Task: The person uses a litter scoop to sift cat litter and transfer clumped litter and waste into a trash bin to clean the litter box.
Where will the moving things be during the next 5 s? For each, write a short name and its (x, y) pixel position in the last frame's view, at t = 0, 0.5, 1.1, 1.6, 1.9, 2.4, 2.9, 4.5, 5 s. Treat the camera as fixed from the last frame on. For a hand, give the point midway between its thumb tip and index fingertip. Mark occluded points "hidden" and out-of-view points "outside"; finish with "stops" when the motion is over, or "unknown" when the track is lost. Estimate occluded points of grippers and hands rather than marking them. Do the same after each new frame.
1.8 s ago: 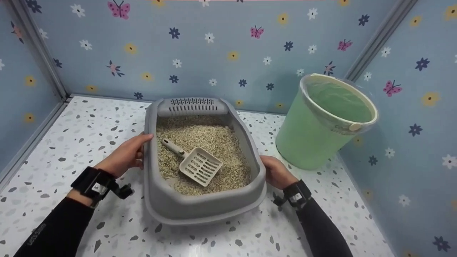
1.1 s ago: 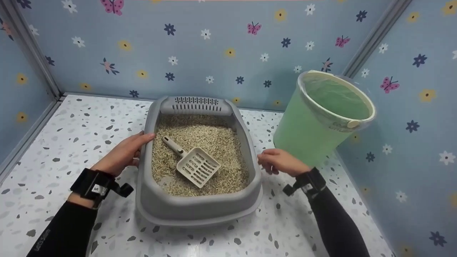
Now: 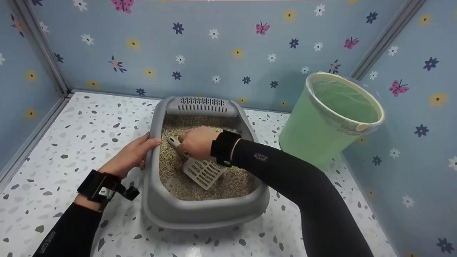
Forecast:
beige slotted litter scoop: (200, 168) (201, 169) (203, 162) (203, 140) (203, 124) (189, 130) (186, 126) (227, 131) (225, 127)
right hand: (183, 150) (198, 144) (215, 146) (214, 131) (216, 119) (203, 126) (197, 126) (241, 122) (236, 124)

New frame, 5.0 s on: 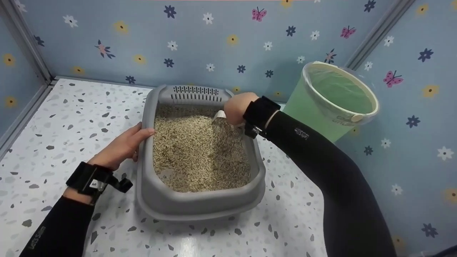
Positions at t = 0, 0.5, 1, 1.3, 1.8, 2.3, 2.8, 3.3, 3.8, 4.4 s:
beige slotted litter scoop: (221, 117) (216, 116) (195, 114) (199, 114) (216, 115) (223, 124) (222, 117) (229, 125) (236, 133) (242, 138)
right hand: (231, 114) (227, 114) (210, 115) (214, 117) (227, 114) (236, 114) (234, 117) (210, 102) (217, 102) (226, 105)

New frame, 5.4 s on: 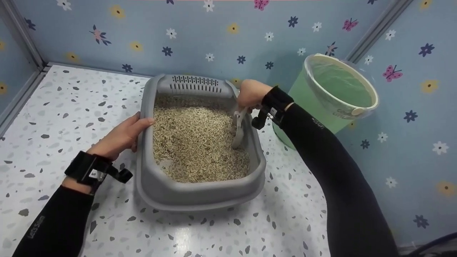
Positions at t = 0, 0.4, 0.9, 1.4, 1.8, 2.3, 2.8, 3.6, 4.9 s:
beige slotted litter scoop: (239, 126) (235, 121) (227, 114) (196, 119) (188, 121) (182, 123) (192, 120) (221, 119) (182, 116)
right hand: (239, 105) (236, 101) (228, 97) (200, 107) (195, 114) (187, 119) (200, 111) (231, 101) (191, 112)

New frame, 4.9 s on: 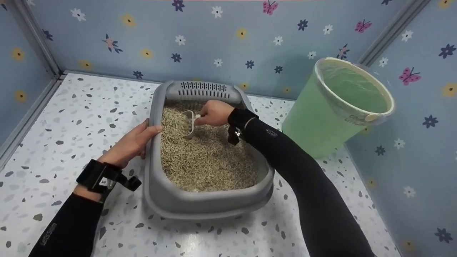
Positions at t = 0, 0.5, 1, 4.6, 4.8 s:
beige slotted litter scoop: (191, 122) (194, 118) (215, 114) (224, 124) (240, 118)
small gray litter clumps: hidden hidden hidden (219, 129) (235, 124)
right hand: (199, 118) (214, 112) (235, 109) (248, 123) (257, 120)

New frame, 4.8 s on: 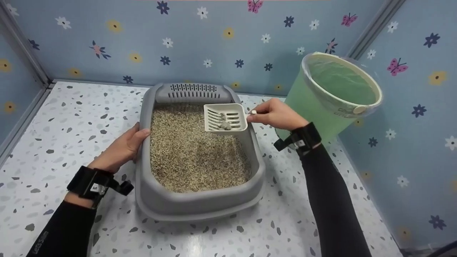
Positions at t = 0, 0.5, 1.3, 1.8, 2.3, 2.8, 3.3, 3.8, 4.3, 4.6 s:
beige slotted litter scoop: (229, 117) (231, 118) (230, 114) (253, 94) (302, 64) (340, 59) (343, 71) (342, 72) (321, 59) (268, 80)
small gray litter clumps: (225, 124) (224, 126) (223, 122) (242, 97) (294, 65) (329, 63) (334, 79) hidden hidden hidden
right hand: (247, 119) (251, 120) (252, 115) (274, 100) (315, 81) (345, 79) (352, 84) (359, 82) (332, 76) (284, 91)

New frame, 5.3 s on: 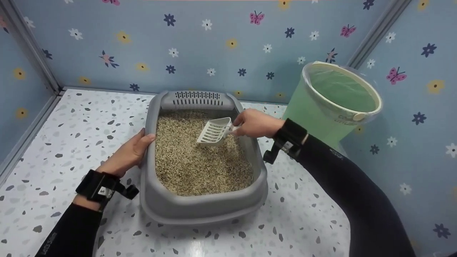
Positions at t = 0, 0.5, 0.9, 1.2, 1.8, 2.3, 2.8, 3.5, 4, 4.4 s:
beige slotted litter scoop: (218, 131) (203, 134) (205, 138) (208, 139) stops
left hand: (148, 124) (147, 124) (147, 124) (147, 124) (149, 135) (148, 143) (141, 139) (138, 153) (131, 150) (126, 160)
right hand: (228, 128) (212, 130) (212, 133) (229, 115) (245, 133) (242, 133) (249, 144) (249, 136) (254, 137) (255, 128)

